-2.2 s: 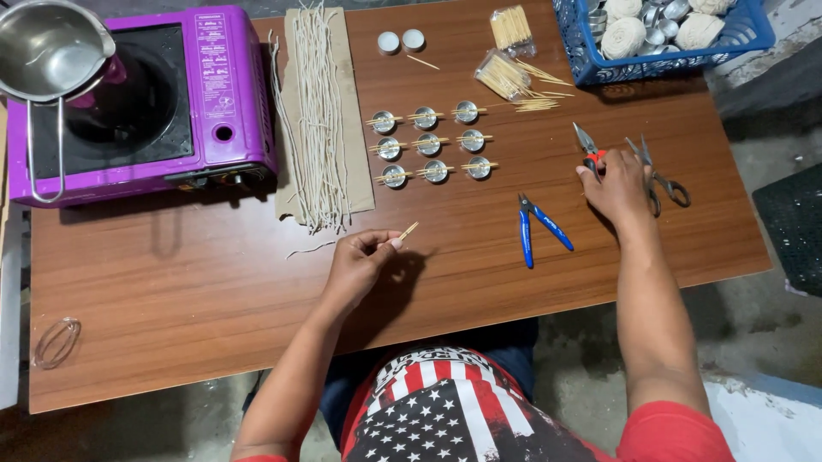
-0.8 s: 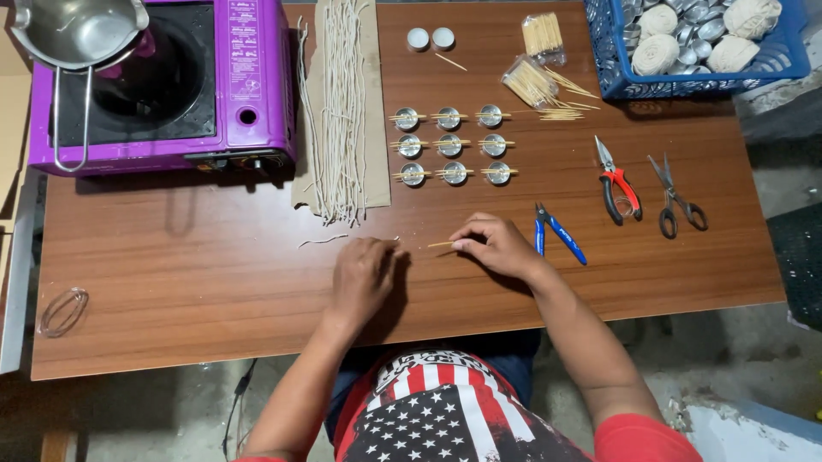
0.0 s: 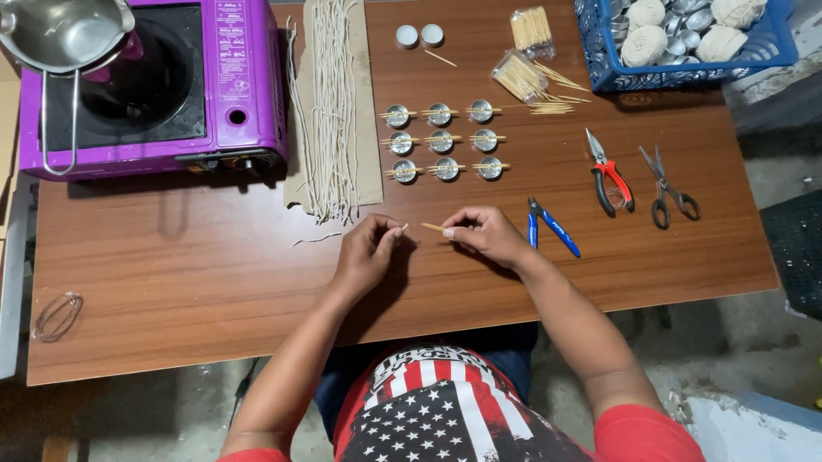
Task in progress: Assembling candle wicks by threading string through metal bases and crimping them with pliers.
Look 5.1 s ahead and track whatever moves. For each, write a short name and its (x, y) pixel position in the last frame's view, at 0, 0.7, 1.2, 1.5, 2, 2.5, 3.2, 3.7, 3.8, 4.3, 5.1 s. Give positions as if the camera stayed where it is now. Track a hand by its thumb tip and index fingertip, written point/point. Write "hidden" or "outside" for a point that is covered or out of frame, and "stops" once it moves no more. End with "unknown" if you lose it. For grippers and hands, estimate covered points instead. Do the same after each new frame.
wooden toothpick wick holder: (438, 228) (430, 231) (430, 234) (431, 236) (431, 241) (431, 242) (425, 238) (424, 242) (424, 241) (424, 242) (424, 225)
short wick with metal base: (405, 227) (414, 225) (416, 229) (417, 233) (418, 239) (422, 242) (414, 239) (412, 243) (412, 243) (414, 244) (414, 224)
left hand: (399, 232)/(397, 230) (407, 224)/(409, 216) (410, 229)/(408, 219) (411, 233)/(409, 220) (412, 237)/(403, 231) (415, 242)/(403, 239) (408, 243)/(408, 237) (408, 248)/(406, 241) (408, 249)/(406, 241) (412, 248)/(409, 243) (412, 228)/(395, 223)

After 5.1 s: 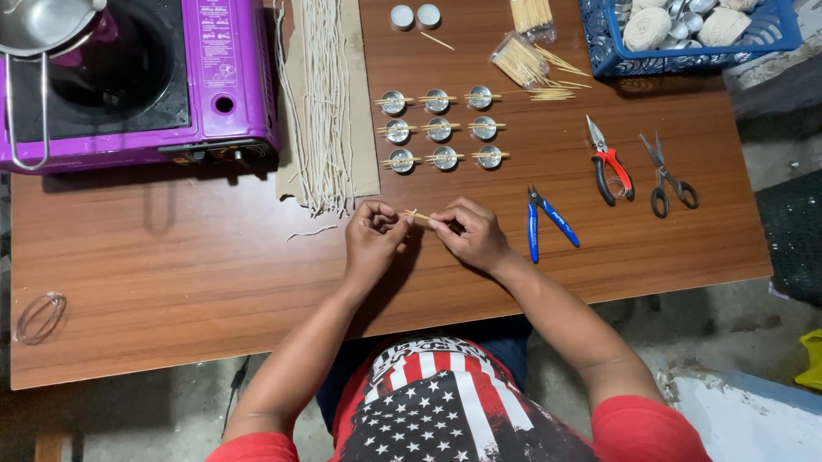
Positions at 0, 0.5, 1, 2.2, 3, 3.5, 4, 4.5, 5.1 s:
short wick with metal base: (412, 216) (417, 220) (419, 220) (414, 227) (418, 232) (422, 236) (428, 238) stops
left hand: (411, 220)/(393, 215) (418, 226)/(395, 215) (425, 228)/(403, 213) (405, 226)/(408, 226) (414, 232)/(414, 228) (415, 230)/(419, 229) stops
right hand: (433, 221)/(434, 217) (429, 223)/(428, 218) (428, 224)/(426, 218) (431, 225)/(432, 221) (431, 230)/(431, 227) (428, 233)/(426, 230) (430, 232)/(432, 234) stops

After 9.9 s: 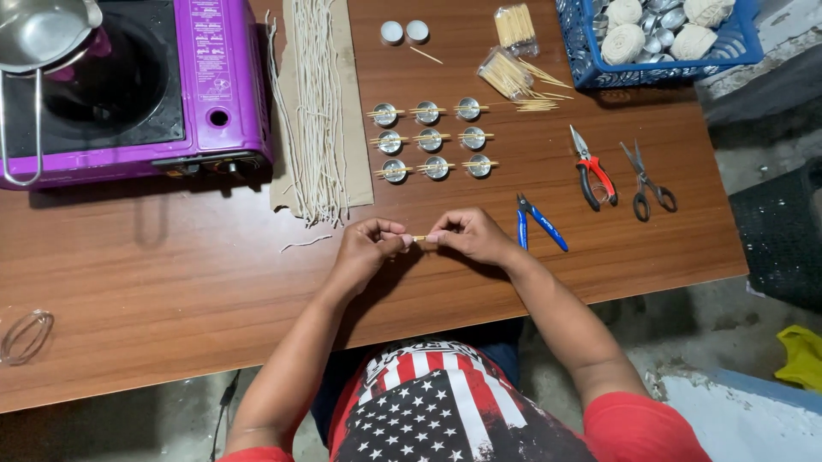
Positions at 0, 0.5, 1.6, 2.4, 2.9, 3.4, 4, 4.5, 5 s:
aluminium tealight cup: hidden hidden hidden hidden hidden hidden (556, 75) (412, 196) (403, 196)
right hand: (426, 240)/(425, 237) (428, 236)/(427, 235) (513, 156)/(511, 150) (614, 25)/(605, 11) (598, 29)/(607, 29) (620, 23)/(629, 15) (545, 88)/(554, 58) (411, 211)/(398, 183) (407, 215)/(402, 177)

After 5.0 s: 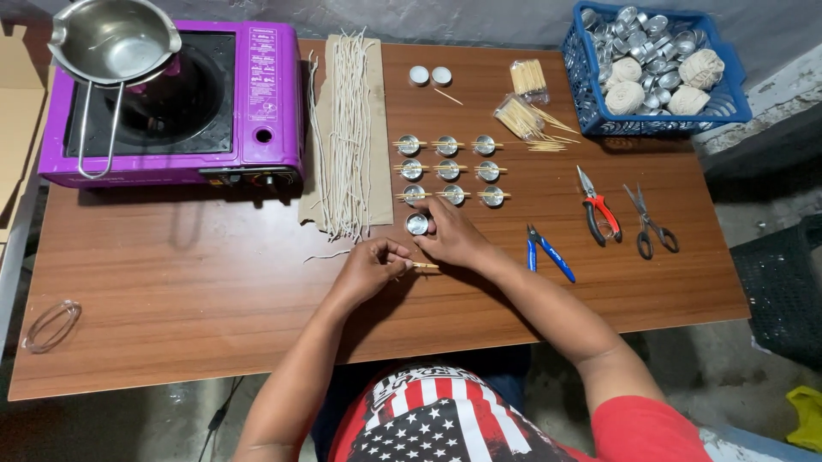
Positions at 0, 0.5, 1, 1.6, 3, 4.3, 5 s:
wooden toothpick wick holder: (423, 266) (423, 264) (422, 262) (422, 246) (416, 221) stops
short wick with metal base: (420, 266) (420, 264) (419, 262) (421, 246) (416, 221) stops
short piece of white string: (327, 255) (327, 255) (327, 255) (327, 255) (327, 255) (336, 253) (384, 256)
left hand: (405, 267)/(408, 255) (407, 267)/(409, 255) (406, 265)/(406, 252) (409, 248)/(403, 238) (374, 229)/(371, 222) (328, 257)/(325, 258) (374, 263)/(378, 253)
right hand: (420, 241)/(418, 205) (417, 238)/(420, 206) (424, 236)/(426, 212) (436, 247)/(432, 239) (431, 222)/(428, 216) (447, 273)/(445, 262) (441, 272)/(436, 262)

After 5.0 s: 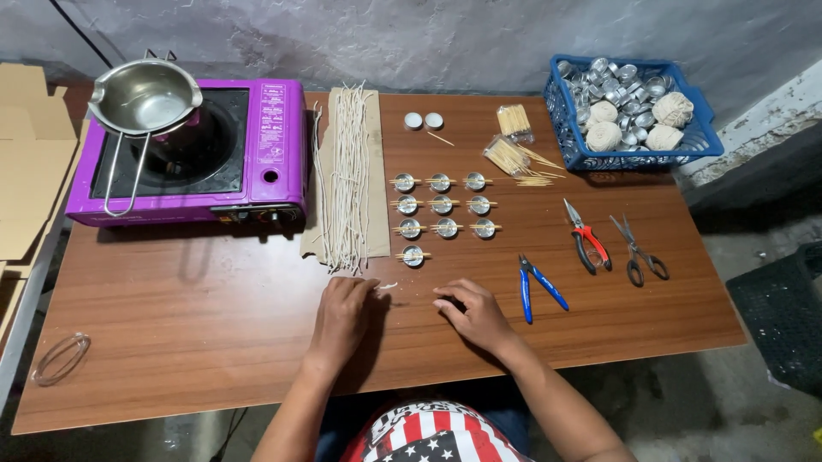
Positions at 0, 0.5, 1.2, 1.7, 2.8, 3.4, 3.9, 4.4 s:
short piece of white string: (383, 287) (406, 298) (416, 293) (409, 283) (386, 280) (381, 279) stops
left hand: (374, 295)/(377, 285) (399, 303)/(398, 296) (409, 298)/(407, 297) (400, 293)/(399, 290) (381, 287)/(374, 284) stops
right hand: (438, 303)/(433, 293) (411, 296)/(407, 290) (472, 293)/(472, 284) (517, 309)/(544, 276) (642, 267)/(642, 253) (639, 260)/(646, 243) (636, 276)/(644, 257) (624, 265)/(651, 251)

